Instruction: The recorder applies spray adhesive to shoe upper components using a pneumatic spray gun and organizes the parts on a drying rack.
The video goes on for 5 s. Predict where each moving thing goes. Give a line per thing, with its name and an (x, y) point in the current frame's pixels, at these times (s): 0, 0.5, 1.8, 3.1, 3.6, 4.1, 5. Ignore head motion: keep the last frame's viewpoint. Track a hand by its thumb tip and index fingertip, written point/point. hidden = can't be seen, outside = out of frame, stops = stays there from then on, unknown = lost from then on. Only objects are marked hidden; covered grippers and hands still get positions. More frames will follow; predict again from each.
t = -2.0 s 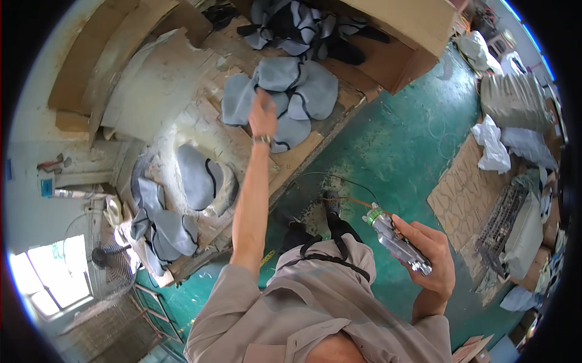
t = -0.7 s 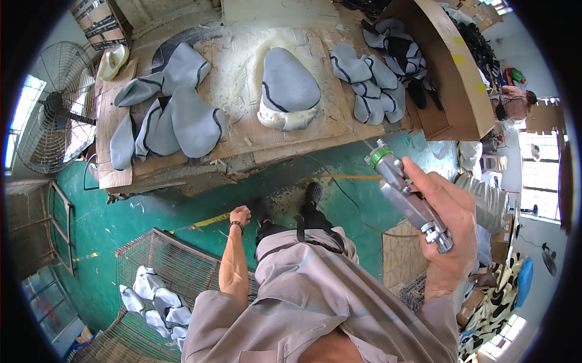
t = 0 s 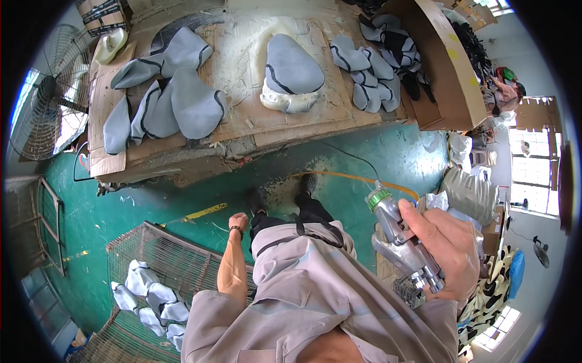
metal spray gun: (403, 238) (449, 185) (451, 122) (471, 151) (440, 162) (417, 151) (270, 60)
gray fabric cover: (294, 65) (289, 66) (349, 52) (349, 52) (349, 52) (349, 52) hidden
gray fabric cover: hidden hidden (374, 44) (358, 54) (401, 57) (444, 54) (208, 296)
left hand: (246, 214)/(246, 212) (278, 89)/(270, 78) (262, 153)/(258, 146) (275, 91)/(272, 82) (290, 57)/(289, 52) (318, 34)/(314, 27) (214, 265)/(208, 267)
right hand: (408, 245)/(410, 196) (450, 197)/(451, 161) (453, 137)/(448, 103) (473, 158)/(471, 132) (440, 175)/(441, 148) (416, 160)/(414, 140) (277, 70)/(278, 56)

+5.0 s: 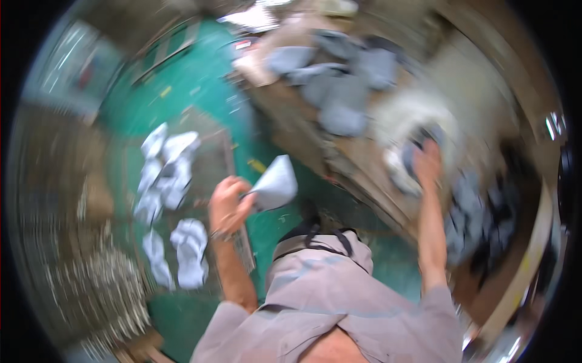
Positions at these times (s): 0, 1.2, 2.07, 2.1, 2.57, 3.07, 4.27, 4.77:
gray fabric cover: (275, 184) (121, 252) (120, 297) (119, 296) (128, 276) (156, 271) hidden (162, 269)
small bunch of gray fabric covers: (305, 73) hidden hidden hidden hidden hidden (295, 67) (308, 87)
wire rack shelf: hidden (107, 224) (164, 218) (167, 217) (178, 184) stops
left hand: (253, 195)/(248, 192) (144, 262)/(140, 262) (136, 316)/(132, 316) (135, 314)/(132, 314) (141, 289)/(136, 289) (174, 264)/(172, 270) (272, 62)/(276, 72) (294, 93)/(284, 95)
right hand: (419, 149)/(429, 142) (118, 196)/(106, 193) (151, 195)/(141, 194) (164, 194)/(155, 192) (240, 181)/(241, 174) (243, 197)/(246, 191) (342, 127)/(342, 134) (342, 121)/(345, 118)

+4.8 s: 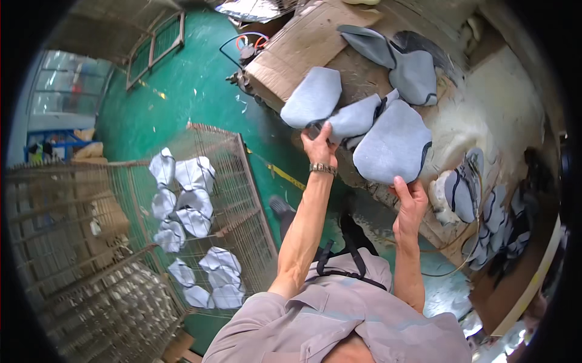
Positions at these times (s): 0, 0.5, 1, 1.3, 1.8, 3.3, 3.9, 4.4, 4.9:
gray fabric cover: (393, 143) (227, 168) (156, 192) (167, 190) stops
small bunch of gray fabric covers: (335, 107) (241, 144) (147, 221) (166, 213) (160, 212) stops
gray fabric cover: (368, 44) (368, 44) (368, 44) hidden hidden (363, 45) (155, 189) (193, 216) (190, 217)
gray fabric cover: (415, 76) (415, 76) (415, 76) hidden hidden (412, 87) (218, 133) (191, 178) (193, 175)
left hand: (326, 124)/(310, 122) (211, 160)/(205, 157) (153, 231)/(162, 236) (167, 221)/(178, 223) (165, 236)/(183, 227) (357, 54)/(345, 52) (164, 201)/(162, 205) (199, 218)/(203, 225) (196, 225)/(203, 230)
right hand: (397, 178)/(398, 170) (251, 176)/(257, 158) (157, 185)/(166, 181) (177, 202)/(174, 195) (164, 228)/(168, 226) (418, 92)/(418, 96) (199, 138)/(203, 133) (187, 209)/(178, 200) (182, 204)/(185, 200)

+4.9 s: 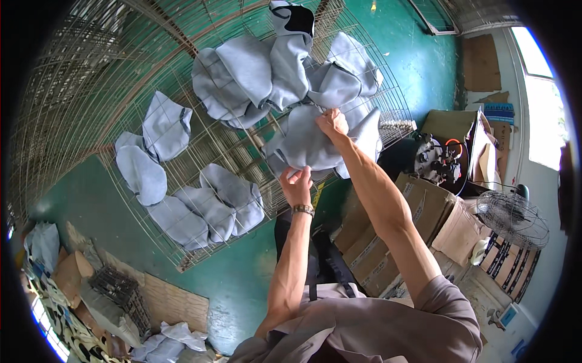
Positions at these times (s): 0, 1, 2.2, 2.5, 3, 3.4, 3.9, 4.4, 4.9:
gray fabric cover: hidden hidden (368, 352) outside outside outside (161, 226) (175, 227) (168, 232)
large bunch of gray fabric covers: hidden hidden (347, 358) outside outside outside (175, 227) (183, 227) (176, 230)
left hand: (307, 167)/(292, 168) (299, 211)/(294, 202) (359, 350)/(358, 339) (359, 360)/(360, 356) outside outside (199, 250)/(198, 245) (202, 244)/(204, 239) (197, 248)/(199, 246)
right hand: (318, 117)/(322, 119) (353, 163)/(355, 157) (330, 359)/(325, 354) outside outside outside (256, 238)/(263, 231) (217, 261)/(205, 247) (201, 248)/(200, 232)

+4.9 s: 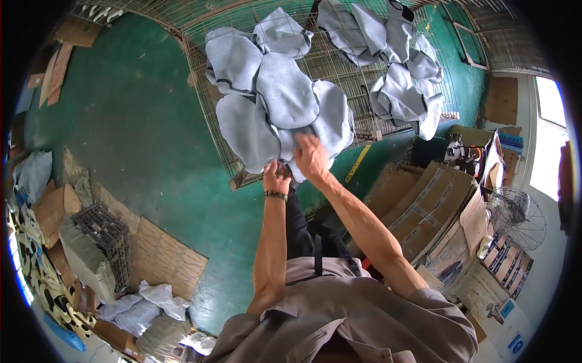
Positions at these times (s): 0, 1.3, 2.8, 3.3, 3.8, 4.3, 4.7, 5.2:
metal spray gun: (409, 319) (409, 319) (409, 319) (409, 319) (407, 333) (366, 330) stops
large bunch of gray fabric covers: (291, 113) (297, 100) (388, 201) (388, 201) hidden hidden hidden hidden
left hand: (274, 159)/(274, 159) (265, 202)/(265, 190) (407, 254)/(409, 247) (405, 298)/(406, 294) (397, 321)/(408, 322) (388, 315)/(398, 320) (390, 312)/(402, 317) (388, 316)/(401, 315)
right hand: (295, 151)/(301, 132) (288, 147)/(280, 131) (377, 317)/(376, 316) (402, 322)/(403, 325) (397, 333)/(395, 333) (357, 328)/(356, 330) (347, 348)/(339, 357) (332, 351)/(328, 354)

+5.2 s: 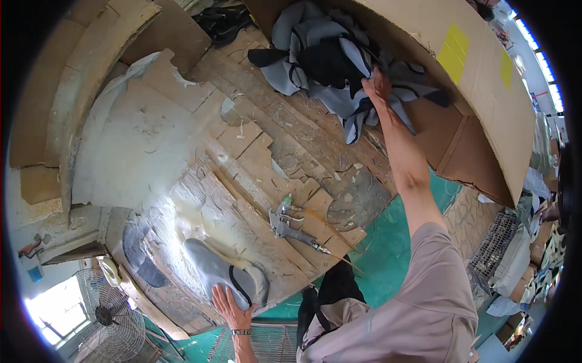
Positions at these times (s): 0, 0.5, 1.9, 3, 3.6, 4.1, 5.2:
heap of gray and black fabric covers: (335, 65) (313, 137) (304, 163) stops
gray fabric cover: hidden hidden (229, 268) (201, 308) hidden hidden hidden
gray fabric cover: hidden hidden hidden (214, 286) (230, 290) (224, 266) (201, 307)
left hand: (260, 304)/(227, 287) (260, 308)/(225, 287) (224, 298)/(225, 292) (208, 309)/(217, 304) (224, 320)/(223, 307) (210, 286)/(195, 287) (208, 300)/(206, 294)
right hand: (365, 80)/(374, 68) (322, 187)/(326, 166) (259, 279)/(260, 280) (240, 331)/(234, 324) (261, 301)/(257, 288) (253, 264)/(256, 257) (251, 309)/(256, 304)

